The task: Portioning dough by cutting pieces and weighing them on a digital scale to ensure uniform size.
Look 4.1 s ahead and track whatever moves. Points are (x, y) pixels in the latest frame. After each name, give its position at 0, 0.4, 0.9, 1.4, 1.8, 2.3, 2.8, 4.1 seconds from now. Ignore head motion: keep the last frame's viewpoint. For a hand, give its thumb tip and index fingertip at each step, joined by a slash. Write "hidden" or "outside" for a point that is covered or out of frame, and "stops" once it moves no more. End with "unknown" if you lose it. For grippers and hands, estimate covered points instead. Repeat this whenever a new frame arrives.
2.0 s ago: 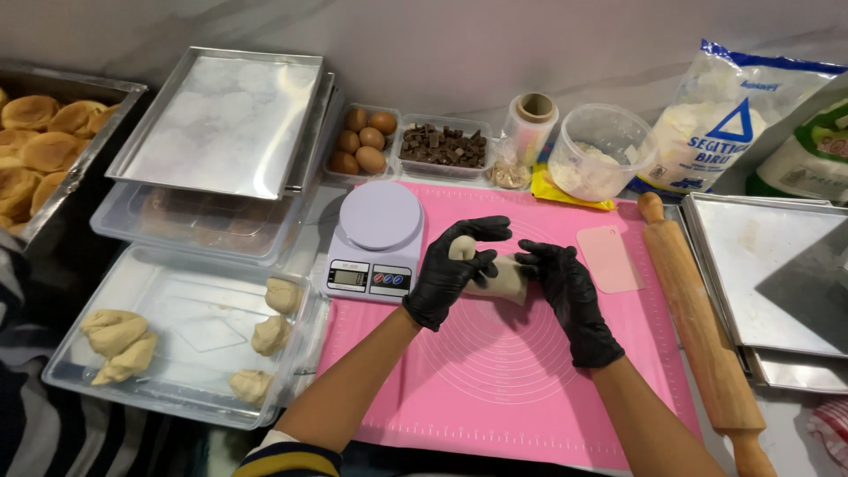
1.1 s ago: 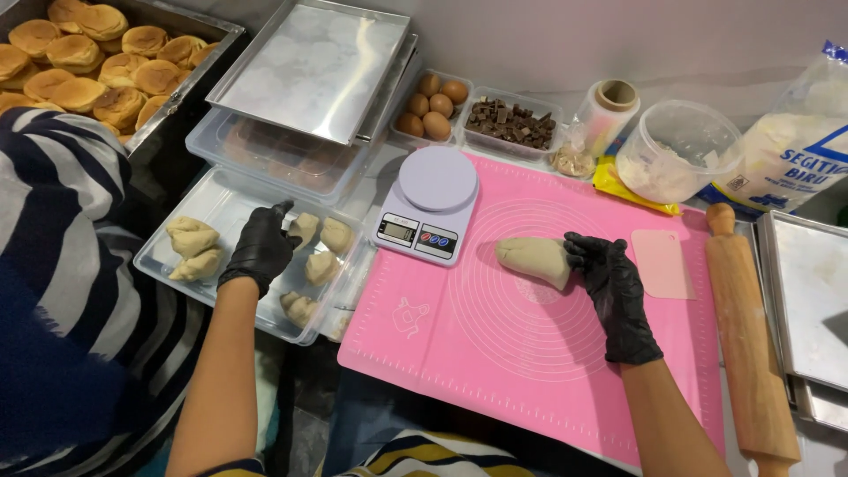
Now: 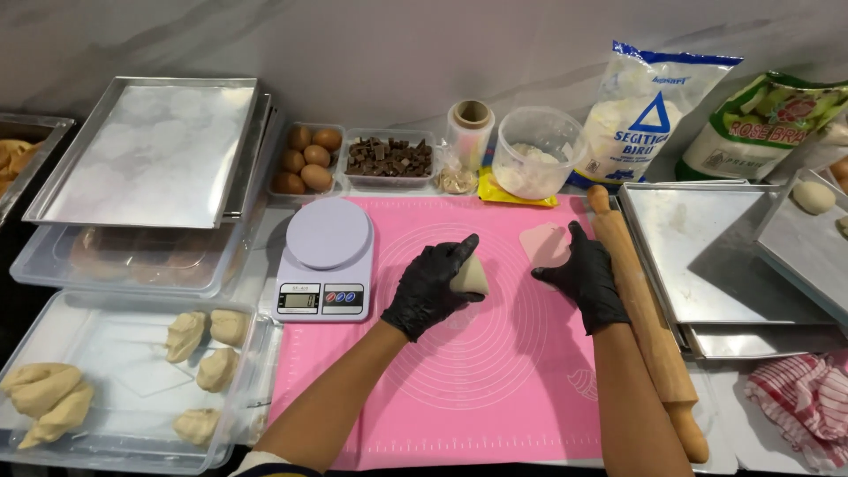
pink dough scraper: (547, 246) (541, 248) (495, 253) (476, 253) (478, 262) (463, 252) (480, 260) (537, 241)
left hand: (479, 300)/(475, 236) (485, 312)/(482, 254) (488, 312)/(478, 246) (481, 315)/(474, 249) (483, 319)/(473, 254) (479, 315)/(469, 255) stops
right hand: (531, 272)/(574, 222) (539, 265)/(567, 236) (515, 263)/(530, 242) (498, 284)/(513, 250) (496, 291)/(517, 267) (481, 270)/(493, 263) (498, 287)/(507, 248) (542, 244)/(561, 211)

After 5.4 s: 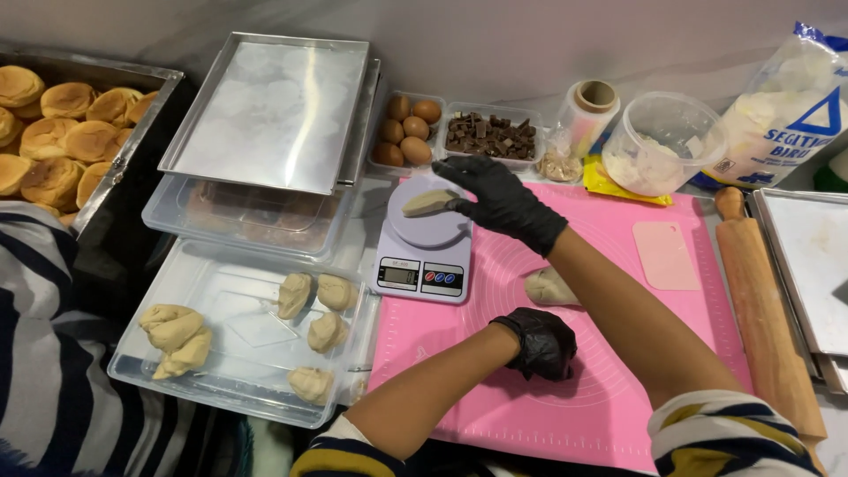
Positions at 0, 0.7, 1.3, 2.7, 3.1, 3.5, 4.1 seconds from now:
large dough lump: (549, 288) (549, 288) (577, 281) (581, 274) (575, 273) (573, 275) (568, 276)
pink dough scraper: (664, 254) (664, 254) (648, 233) (614, 248) (588, 233) (590, 250) (587, 248)
left hand: (586, 350)/(558, 346) (585, 345)/(553, 349) (583, 309)/(573, 255) (590, 302)/(576, 252) (582, 299)/(566, 252) (589, 302)/(571, 246) (576, 305)/(566, 248)
right hand: (445, 202)/(432, 167) (651, 246)/(658, 229) (638, 250)/(688, 226) (609, 270)/(619, 235) (596, 253)/(583, 209) (583, 287)/(595, 242) (587, 277)/(586, 229)

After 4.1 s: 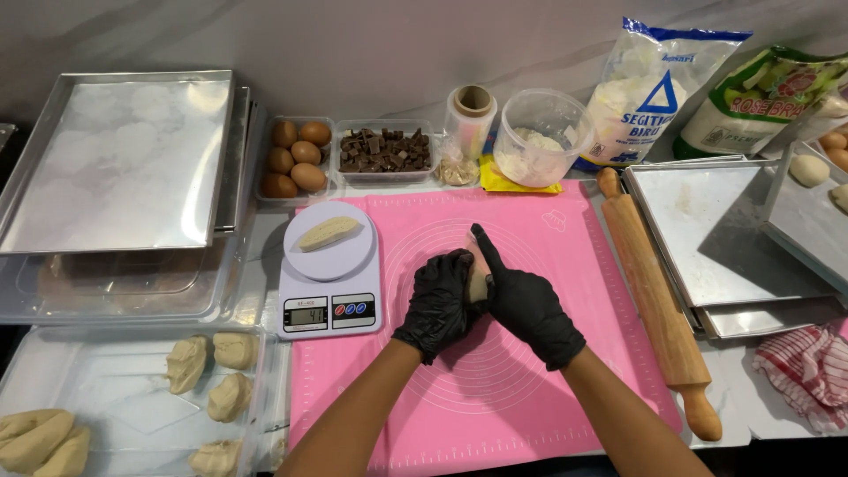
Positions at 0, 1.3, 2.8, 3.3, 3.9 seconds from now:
large dough lump: (474, 282) (480, 295) (476, 291) (477, 297) (465, 306)
pink dough scraper: (478, 257) (532, 251) (537, 232) stops
small dough piece: hidden (514, 276) (515, 281) (511, 274) (348, 231)
left hand: (489, 308)/(471, 254) (509, 327)/(481, 257) (499, 309)/(478, 247) (506, 300)/(495, 259) (354, 238)/(343, 230)
right hand: (488, 282)/(481, 235) (547, 242)/(531, 232) (538, 245)/(542, 213) (511, 283)/(522, 262) (518, 250)/(509, 246)

